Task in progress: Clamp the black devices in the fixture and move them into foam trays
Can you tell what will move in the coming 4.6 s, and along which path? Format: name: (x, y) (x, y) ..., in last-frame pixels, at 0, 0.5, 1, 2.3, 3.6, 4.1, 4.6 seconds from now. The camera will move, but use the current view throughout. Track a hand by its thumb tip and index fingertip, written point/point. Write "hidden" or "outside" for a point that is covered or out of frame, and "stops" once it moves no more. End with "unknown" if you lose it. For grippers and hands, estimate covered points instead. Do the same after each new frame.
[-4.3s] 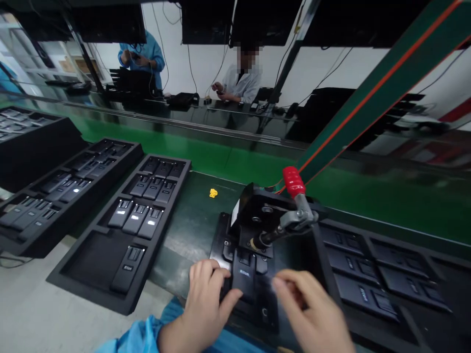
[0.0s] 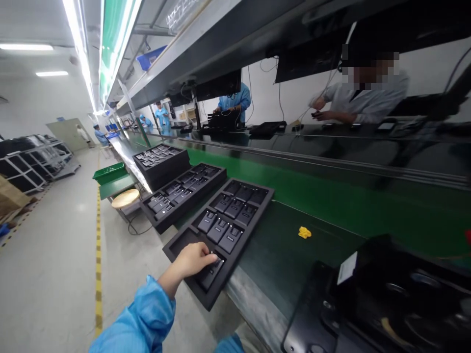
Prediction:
black rectangular device: (211, 272) (210, 269) (304, 324) outside stops
left hand: (215, 257)/(208, 257) (215, 268)/(197, 266) (302, 317)/(271, 306) outside outside outside outside

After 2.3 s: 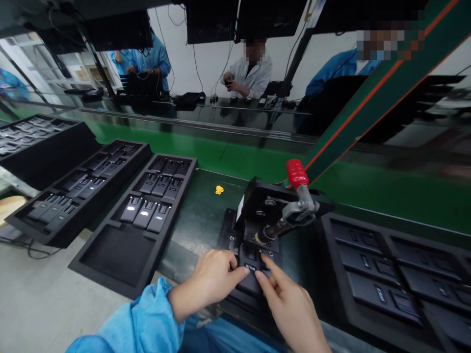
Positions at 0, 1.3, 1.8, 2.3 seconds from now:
red-handled toggle clamp lever: (297, 174) hidden hidden (341, 216)
left hand: (244, 268)/(236, 273) (249, 313)/(246, 291) stops

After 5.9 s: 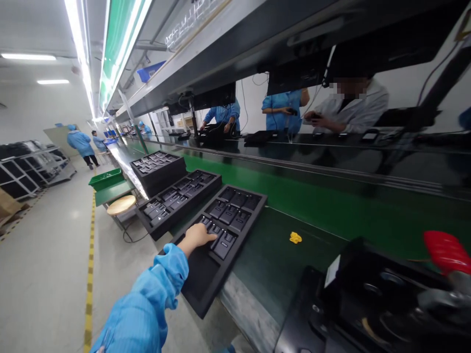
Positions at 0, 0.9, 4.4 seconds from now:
black rectangular device: (212, 234) (351, 336) (344, 347)
left hand: (214, 235)/(206, 236) (315, 325)/(283, 314) outside

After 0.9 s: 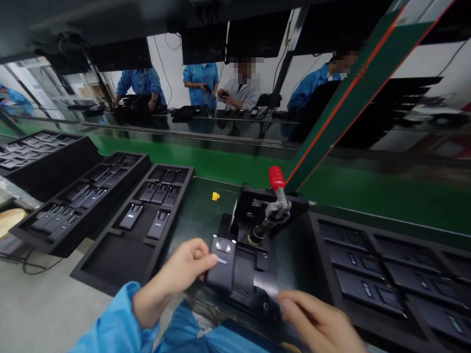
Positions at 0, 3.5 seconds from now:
black rectangular device: (222, 263) (243, 270)
left hand: (221, 256)/(205, 260) (239, 295)/(235, 279)

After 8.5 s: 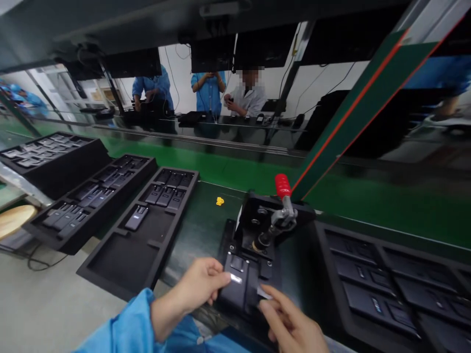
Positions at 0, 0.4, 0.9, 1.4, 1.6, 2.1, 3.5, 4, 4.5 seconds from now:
black rectangular device: (235, 280) (249, 281) (248, 279) (248, 278) (249, 279) (249, 279) hidden hidden (246, 272)
small flat gray plate: hidden hidden (265, 276) (269, 266) (267, 262) (268, 258) hidden hidden hidden
left hand: (236, 271)/(222, 278) (247, 274)/(240, 283) (244, 273)/(235, 280) (241, 273)/(233, 281) stops

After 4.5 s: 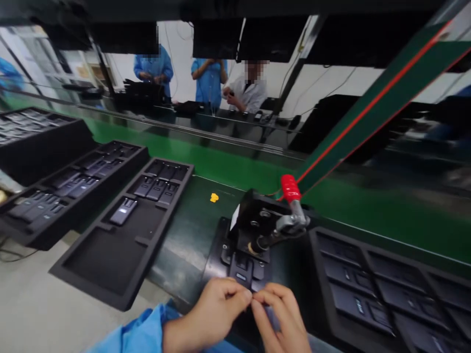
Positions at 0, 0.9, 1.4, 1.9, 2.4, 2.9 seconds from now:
left hand: (252, 289)/(246, 314) (243, 304)/(247, 297) unknown
right hand: (259, 302)/(253, 304) (259, 259)/(253, 260) unknown

